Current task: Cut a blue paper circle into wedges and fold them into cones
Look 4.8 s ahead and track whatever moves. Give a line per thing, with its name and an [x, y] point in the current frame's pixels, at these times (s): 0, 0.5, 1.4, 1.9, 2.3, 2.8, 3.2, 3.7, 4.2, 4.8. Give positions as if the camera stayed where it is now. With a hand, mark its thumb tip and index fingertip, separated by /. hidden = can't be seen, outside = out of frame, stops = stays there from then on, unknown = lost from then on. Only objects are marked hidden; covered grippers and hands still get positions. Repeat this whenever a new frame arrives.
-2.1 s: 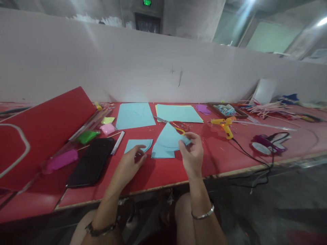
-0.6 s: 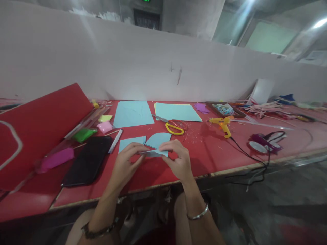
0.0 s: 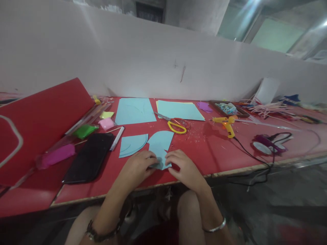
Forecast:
light blue paper wedge: [160, 159] [160, 157] [160, 149] [157, 148] [155, 159] [160, 162] stops
left hand: [152, 166]/[159, 165] [153, 167]/[159, 166] [153, 150]/[146, 150] [157, 153]/[152, 144] [149, 164]/[156, 149] [157, 174]/[162, 171] [156, 166]/[155, 169] [157, 166]/[154, 169] stops
right hand: [170, 167]/[164, 168] [172, 163]/[165, 166] [170, 161]/[173, 140] [162, 160]/[155, 158] [168, 164]/[160, 165] [171, 172]/[165, 170] [171, 167]/[170, 171] [175, 169]/[176, 172] [174, 168]/[176, 170] [175, 168]/[172, 168]

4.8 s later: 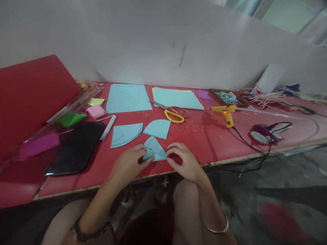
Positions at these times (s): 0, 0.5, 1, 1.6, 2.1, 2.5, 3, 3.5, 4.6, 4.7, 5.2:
left hand: [151, 156]/[147, 161] [152, 157]/[148, 161] [151, 157]/[144, 162] [151, 156]/[144, 162] [151, 154]/[145, 160] [151, 154]/[146, 159] [151, 154]/[146, 160] [158, 156]/[151, 156] [152, 155]/[145, 162] [151, 155]/[144, 162] [141, 160]/[146, 145]

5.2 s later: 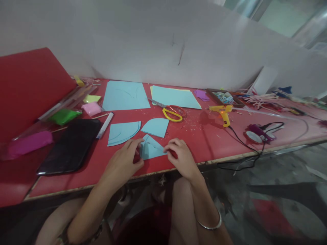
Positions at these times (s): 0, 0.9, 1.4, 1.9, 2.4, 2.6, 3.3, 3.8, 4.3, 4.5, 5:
light blue paper wedge: [151, 148] [148, 149] [152, 157] [152, 159] [153, 156] [152, 156] [150, 157] stops
left hand: [138, 158]/[144, 143] [142, 149]/[143, 139] [149, 172]/[151, 153] [150, 173]/[149, 161] [142, 162]/[144, 163] [140, 161]/[138, 166] [133, 160]/[133, 163] [136, 163]/[138, 163] [133, 166]/[130, 168] [133, 164]/[128, 168] [135, 162]/[128, 168]
right hand: [170, 152]/[163, 153] [154, 169]/[150, 154] [153, 174]/[149, 156] [154, 169]/[150, 164] [151, 159]/[155, 163] [151, 158]/[156, 161] [151, 157]/[156, 158] [152, 163]/[152, 161] [149, 164]/[149, 164] [148, 161]/[151, 162] [148, 159]/[152, 160]

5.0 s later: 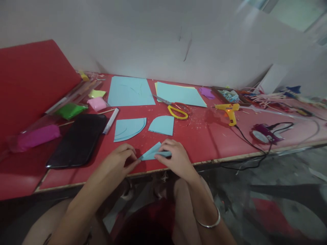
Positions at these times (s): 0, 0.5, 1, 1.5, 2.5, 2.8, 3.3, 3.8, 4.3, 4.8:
light blue paper wedge: [154, 153] [155, 153] [153, 153] [158, 150] [154, 152] [155, 153] [154, 153] [154, 153] [157, 151] [159, 149]
left hand: [142, 158]/[135, 164] [140, 156]/[134, 163] [134, 158]/[137, 156] [147, 161]/[152, 154] [146, 161]/[138, 167] [143, 160]/[132, 167] [138, 160]/[130, 167] [137, 159]/[145, 150] [135, 160]/[153, 159] [143, 165]/[152, 154]
right hand: [154, 155]/[158, 157] [154, 154]/[157, 154] [154, 154]/[158, 154] [154, 154]/[157, 151] [156, 158]/[159, 160] [156, 155]/[161, 158] [155, 154]/[160, 155] [156, 151]/[161, 155] [158, 150]/[161, 154] [160, 148]/[162, 150]

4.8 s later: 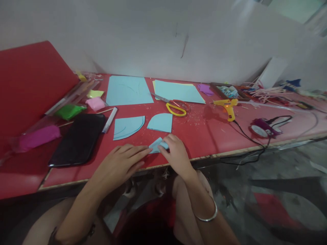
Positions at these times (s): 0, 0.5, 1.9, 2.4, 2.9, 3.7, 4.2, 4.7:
light blue paper wedge: [158, 146] [156, 147] [156, 147] [164, 143] [166, 143] [167, 136] [164, 147] [165, 144]
left hand: [143, 162]/[151, 151] [140, 164]/[146, 154] [136, 161]/[140, 156] [148, 166]/[154, 149] [148, 163]/[152, 149] [158, 156]/[165, 144] [160, 158]/[163, 145] [160, 155]/[164, 144]
right hand: [159, 145]/[161, 147] [160, 145]/[161, 146] [164, 147]/[161, 141] [170, 144]/[165, 138] [178, 141]/[171, 138] [177, 141]/[175, 143] [176, 146]/[169, 147] [178, 134]/[173, 137]

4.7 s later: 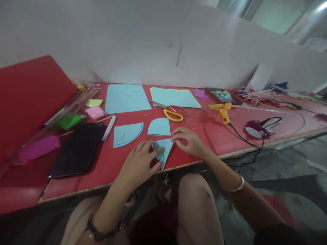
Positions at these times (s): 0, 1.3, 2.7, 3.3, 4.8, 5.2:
light blue paper wedge: [164, 150] [167, 143] [163, 142] stops
yellow hot glue gun: [223, 110] [222, 108] [187, 132] [187, 134] [184, 126] [183, 124]
left hand: [159, 161]/[163, 149] [164, 152]/[165, 143] [155, 145]/[162, 140] [155, 145]/[162, 139] [155, 145]/[161, 140] [156, 145]/[159, 140]
right hand: [177, 139]/[171, 143] [222, 117]/[224, 113] [193, 140]/[196, 134] [195, 142]/[194, 135] [192, 134]/[191, 126] [192, 132]/[190, 123]

